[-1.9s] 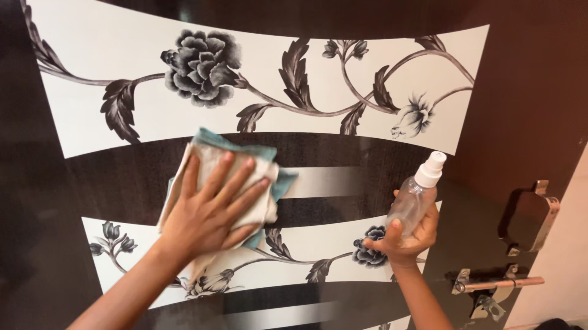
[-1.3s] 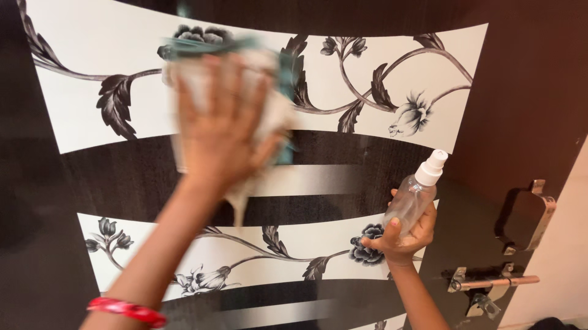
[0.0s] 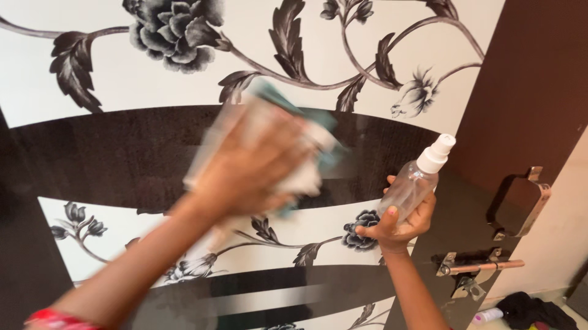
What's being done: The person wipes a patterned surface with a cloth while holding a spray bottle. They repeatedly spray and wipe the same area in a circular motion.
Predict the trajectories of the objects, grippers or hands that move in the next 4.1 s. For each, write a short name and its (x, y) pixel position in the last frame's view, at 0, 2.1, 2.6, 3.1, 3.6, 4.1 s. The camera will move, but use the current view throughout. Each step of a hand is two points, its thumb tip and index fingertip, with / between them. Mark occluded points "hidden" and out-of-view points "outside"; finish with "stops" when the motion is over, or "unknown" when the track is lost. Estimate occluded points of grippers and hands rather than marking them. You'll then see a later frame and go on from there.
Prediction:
white and teal cloth: (266, 151) hidden (362, 64) (323, 60) (78, 41) (395, 114)
clear spray bottle with white nozzle: (413, 183) (425, 193) (429, 186) (423, 191) (423, 189) (437, 190)
right hand: (386, 206)/(419, 179) (382, 222)/(432, 190) (385, 217)/(436, 187) (393, 218)/(429, 187) (378, 220)/(429, 190) (408, 214)/(441, 189)

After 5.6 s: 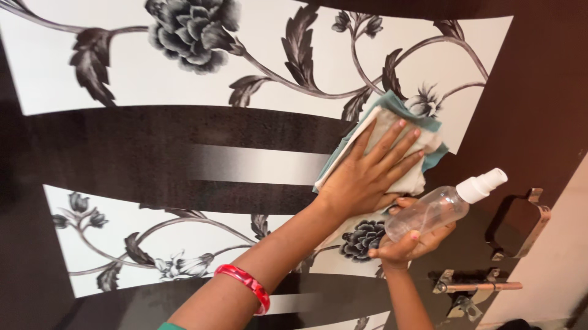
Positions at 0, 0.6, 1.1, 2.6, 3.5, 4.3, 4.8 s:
white and teal cloth: (386, 154) (92, 116) (282, 159) (374, 141) (65, 23) (447, 73) (368, 63)
left hand: (407, 203)/(426, 149) (172, 143)/(123, 75) (325, 190)/(317, 135) (396, 185)/(414, 133) outside (473, 120)/(492, 59) (400, 79)/(404, 19)
right hand: (413, 229)/(456, 204) (387, 237)/(445, 205) (411, 225)/(443, 199) (397, 240)/(456, 212) (412, 236)/(455, 217) (420, 231)/(454, 208) (399, 235)/(453, 211)

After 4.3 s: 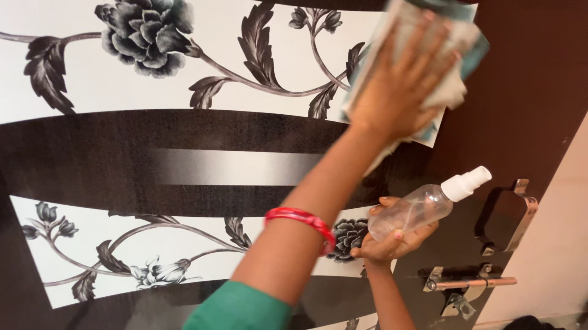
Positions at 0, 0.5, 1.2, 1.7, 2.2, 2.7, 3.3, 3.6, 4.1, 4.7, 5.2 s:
white and teal cloth: (418, 66) (336, 59) (117, 76) (392, 141) (140, 136) (206, 162) (346, 188) (202, 202) (101, 224) (316, 230) (90, 238)
clear spray bottle with white nozzle: (424, 205) (421, 204) (418, 207) (429, 204) (427, 207) (440, 215) (436, 209) (432, 210) (423, 214) (426, 206) (427, 206)
left hand: (446, 113)/(461, 50) (368, 74)/(368, 12) (178, 60)/outside (406, 197)/(432, 145) (202, 167)/(167, 108) (262, 183)/(231, 132) (370, 230)/(383, 183) (251, 232)/(233, 181) (173, 227)/(118, 194) (345, 258)/(351, 217) (151, 239)/(90, 211)
right hand: (399, 228)/(436, 204) (378, 233)/(435, 207) (380, 234)/(432, 211) (395, 228)/(438, 201) (403, 226)/(441, 208) (404, 228)/(449, 217) (402, 222)/(447, 213) (400, 225)/(444, 214) (391, 227)/(436, 215) (381, 231)/(436, 217) (376, 235)/(440, 214)

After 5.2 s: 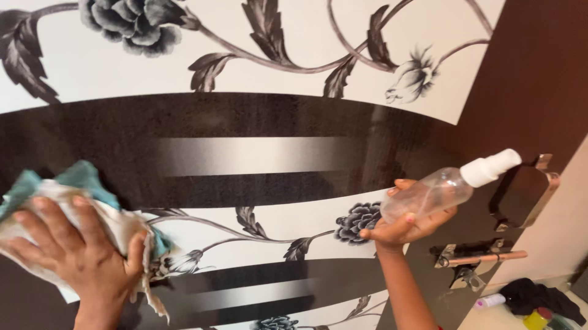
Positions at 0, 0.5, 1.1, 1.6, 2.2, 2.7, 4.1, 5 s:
white and teal cloth: (81, 229) (334, 146) (383, 153) (384, 166) (393, 58) (418, 156) (371, 86) (327, 125)
clear spray bottle with white nozzle: (444, 189) (461, 197) (365, 166) (233, 129) (224, 142) (216, 126) (231, 146) (237, 150)
left hand: (149, 228)/(78, 200) (374, 178)/(361, 123) (390, 192)/(359, 114) (258, 139)/(223, 73) (244, 159)/(228, 93) (242, 146)/(162, 87) (251, 156)/(247, 111) (256, 165)/(255, 121)
right hand: (387, 220)/(456, 197) (407, 242)/(462, 190) (330, 237)/(379, 161) (371, 164)/(376, 133) (358, 45)/outside (346, 159)/(450, 99) (344, 100)/(355, 53) (284, 162)/(310, 93)

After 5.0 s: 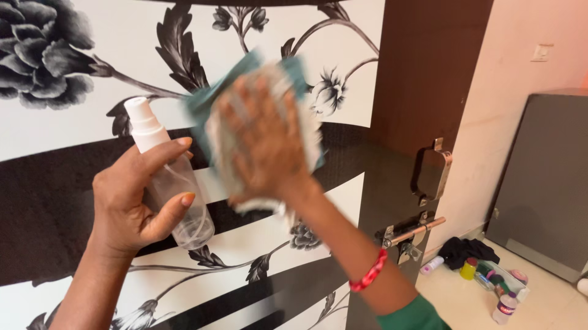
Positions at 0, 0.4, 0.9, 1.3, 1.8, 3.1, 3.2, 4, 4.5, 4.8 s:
white and teal cloth: (257, 133) (374, 121) (251, 68) (383, 97) (254, 161) (355, 156) (362, 183) (307, 139) (271, 200) (256, 106)
clear spray bottle with white nozzle: (171, 177) (165, 176) (169, 179) (165, 183) (168, 183) (171, 184) (170, 186) (155, 193) (144, 211) (137, 217)
left hand: (195, 187)/(183, 144) (194, 188)/(180, 142) (194, 191)/(181, 146) (193, 195)/(180, 150) (192, 191)/(180, 149) (197, 195)/(183, 153) (196, 198)/(183, 155) (177, 210)/(167, 161) (167, 229)/(154, 180) (157, 234)/(142, 183)
right hand: (225, 178)/(232, 107) (340, 122)/(380, 82) (220, 84)/(216, 21) (358, 86)/(391, 51) (234, 178)/(228, 135) (311, 179)/(368, 121) (327, 187)/(379, 145) (255, 173)/(306, 98) (222, 232)/(270, 169) (222, 166)/(236, 67)

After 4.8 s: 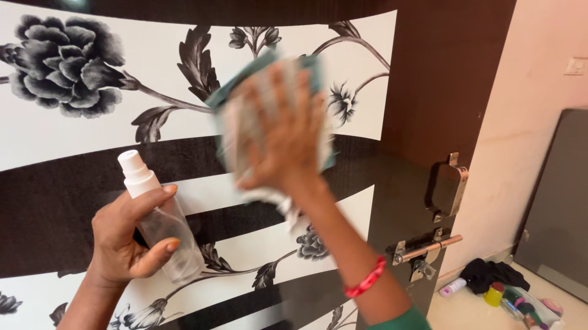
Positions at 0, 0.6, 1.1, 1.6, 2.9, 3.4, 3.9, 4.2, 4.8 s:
white and teal cloth: (274, 124) (241, 176) (362, 71) (186, 146) (228, 108) (361, 144) (250, 160) (356, 160) (241, 200)
right hand: (239, 177)/(258, 90) (217, 197)/(206, 149) (327, 70)/(352, 15) (160, 181)/(128, 134) (206, 153)/(206, 95) (313, 177)/(377, 104) (219, 185)/(224, 135) (320, 182)/(353, 126) (210, 208)/(211, 171)

